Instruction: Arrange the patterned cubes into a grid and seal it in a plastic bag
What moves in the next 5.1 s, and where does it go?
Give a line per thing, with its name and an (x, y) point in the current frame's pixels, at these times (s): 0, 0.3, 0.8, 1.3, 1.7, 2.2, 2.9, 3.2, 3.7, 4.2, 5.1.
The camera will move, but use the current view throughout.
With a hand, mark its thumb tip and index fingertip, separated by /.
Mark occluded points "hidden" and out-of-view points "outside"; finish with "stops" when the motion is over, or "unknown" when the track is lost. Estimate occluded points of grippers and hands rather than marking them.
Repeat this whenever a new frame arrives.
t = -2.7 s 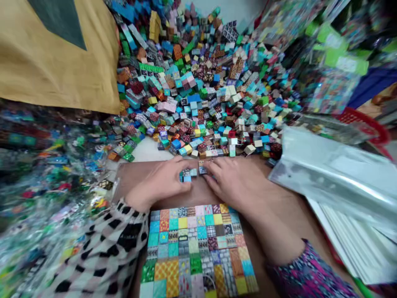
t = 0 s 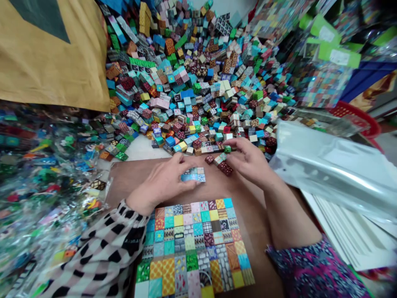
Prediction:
dark red speckled cube: (210, 160) (210, 160) (208, 164) (206, 167) (206, 168) (207, 168) (231, 162) hidden hidden hidden hidden
pale green two-cube bar: (220, 158) (220, 158) (220, 165) (216, 171) (212, 172) (212, 173) (212, 175) (212, 175) (210, 167) (210, 167) (213, 169)
dark red two-cube bar: (226, 168) (226, 167) (221, 174) (218, 179) (216, 182) (212, 187) (212, 187) (211, 187) (207, 175) stops
left hand: (196, 183)/(198, 165) (193, 180)/(195, 165) (193, 181)/(198, 164) (193, 180)/(199, 162) (192, 180)/(199, 162) (192, 180)/(199, 162) (193, 180)/(194, 167) (192, 180)/(194, 167) (193, 182)/(198, 165) (193, 182)/(199, 164) (198, 185)/(207, 177)
right hand: (228, 155)/(221, 145) (221, 172)/(215, 153) (220, 180)/(210, 161) (210, 177)/(210, 171) (209, 176)/(209, 166) (207, 168)/(203, 165) (224, 165)/(227, 168) (212, 194)/(210, 171) (206, 182)/(206, 167) (207, 183)/(204, 165) (220, 170)/(210, 167)

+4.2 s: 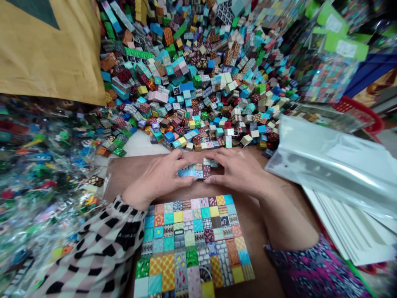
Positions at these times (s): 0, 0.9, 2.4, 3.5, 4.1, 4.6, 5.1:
small slab of patterned cubes: (193, 171) (197, 171) stops
pale green two-cube bar: (210, 163) (213, 165) (214, 172) stops
left hand: (192, 179)/(198, 160) (198, 182)/(207, 173) (193, 179)/(195, 161) (194, 179)/(195, 163) (194, 179)/(197, 161) (198, 178)/(198, 163) (193, 168)/(194, 166)
right hand: (207, 179)/(204, 161) (220, 166)/(210, 163) (222, 174)/(215, 167) (214, 180)/(214, 170) (244, 142)/(244, 133) (244, 145)/(244, 139) (242, 138)/(250, 131)

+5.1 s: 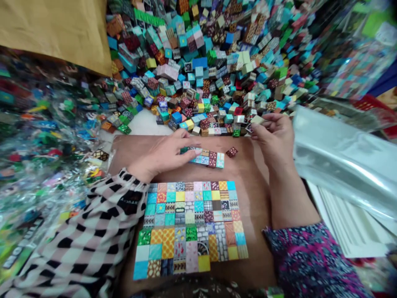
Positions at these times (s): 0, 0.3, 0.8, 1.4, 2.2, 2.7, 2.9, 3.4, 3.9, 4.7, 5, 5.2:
dark red speckled cube: (232, 152) (232, 152) (232, 152) (225, 148) (216, 143) (201, 147) stops
cream and black two-cube bar: (254, 124) (241, 128) (222, 137) (186, 143) (191, 144) (191, 145) stops
dark red patterned cube: hidden hidden hidden hidden hidden hidden (203, 126) (202, 124) (212, 136) (209, 149) stops
left hand: (198, 151)/(198, 150) (193, 138)/(194, 149) (190, 163)/(197, 143) (190, 165)/(187, 134) (191, 165)/(196, 142) (192, 167)/(198, 143) (193, 167)/(202, 145) stops
right hand: (252, 125)/(261, 118) (241, 131)/(245, 123) (223, 139)/(220, 127) (191, 144)/(184, 145) (216, 148)/(213, 147) (202, 146)/(192, 146) (210, 132)/(206, 125) (202, 131)/(200, 121) (214, 141)/(210, 139) (219, 131)/(206, 129) (203, 129)/(192, 119) (200, 130)/(190, 120)

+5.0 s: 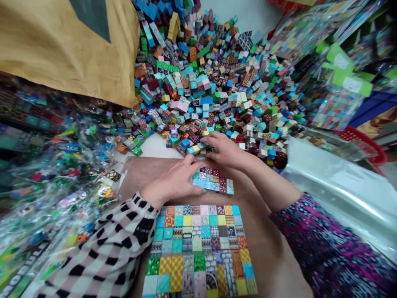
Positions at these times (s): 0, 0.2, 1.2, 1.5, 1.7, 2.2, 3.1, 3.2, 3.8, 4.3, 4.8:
light blue two-cube bar: hidden hidden (230, 168) (226, 175) stops
left hand: (201, 190)/(210, 167) (201, 190)/(209, 167) (204, 189)/(206, 164) (202, 189)/(210, 167) (203, 188)/(211, 166) (198, 191)/(210, 166) (201, 188)/(215, 169) (201, 188)/(215, 169) (203, 188)/(211, 170) (208, 186)/(210, 166) (211, 179)/(210, 166)
right hand: (210, 153)/(199, 143) (207, 154)/(198, 144) (228, 171)/(222, 168) (225, 178)/(214, 169) (218, 192)/(214, 170) (222, 194)/(215, 170) (222, 196)/(213, 169) (222, 196)/(213, 169) (221, 195)/(214, 170) (243, 187)/(236, 176) (242, 168)/(240, 158)

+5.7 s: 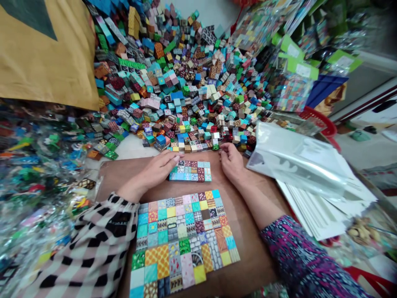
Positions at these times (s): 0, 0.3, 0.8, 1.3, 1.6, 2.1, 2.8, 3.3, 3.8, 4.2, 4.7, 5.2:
brown striped cube block: hidden hidden hidden hidden hidden hidden (228, 120) (224, 115) (219, 165) (218, 172) stops
right hand: (222, 152)/(219, 148) (222, 152)/(218, 148) (220, 151)/(217, 148) (219, 152)/(219, 145) (219, 151)/(220, 145) (219, 152)/(220, 146) (226, 128)/(222, 116) (222, 123)/(223, 112) (220, 171)/(215, 159) (223, 158)/(221, 149) (224, 131)/(223, 129) (225, 168)/(221, 168)

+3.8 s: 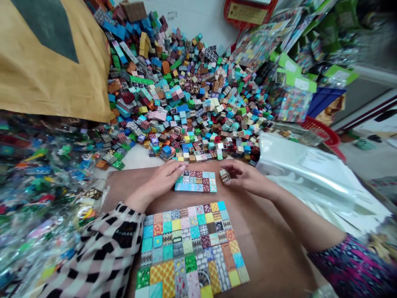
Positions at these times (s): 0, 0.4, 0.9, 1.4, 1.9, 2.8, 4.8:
small slab of patterned cubes: (196, 181) (196, 181) (196, 181) (196, 181) (196, 181) (196, 181) (190, 194)
dark red speckled cube: (193, 174) (193, 174) (193, 174) (193, 174) (193, 174) (193, 174) (193, 184)
cream and black two-cube bar: (185, 173) (185, 173) (185, 173) (185, 173) (185, 173) (185, 173) (182, 185)
brown striped cube block: (225, 175) (223, 183) (223, 183) (223, 183) (224, 184) (228, 193) hidden
left hand: (184, 167)/(188, 167) (185, 167)/(188, 167) (184, 167)/(189, 167) (185, 167)/(188, 167) (186, 167)/(189, 167) (187, 168)/(190, 169) (179, 158)/(185, 164)
right hand: (226, 182)/(220, 170) (228, 169)/(225, 160) (228, 141)/(227, 139) (230, 179)/(226, 178) (224, 190)/(217, 178) (229, 198)/(226, 186) (194, 207)/(184, 181)

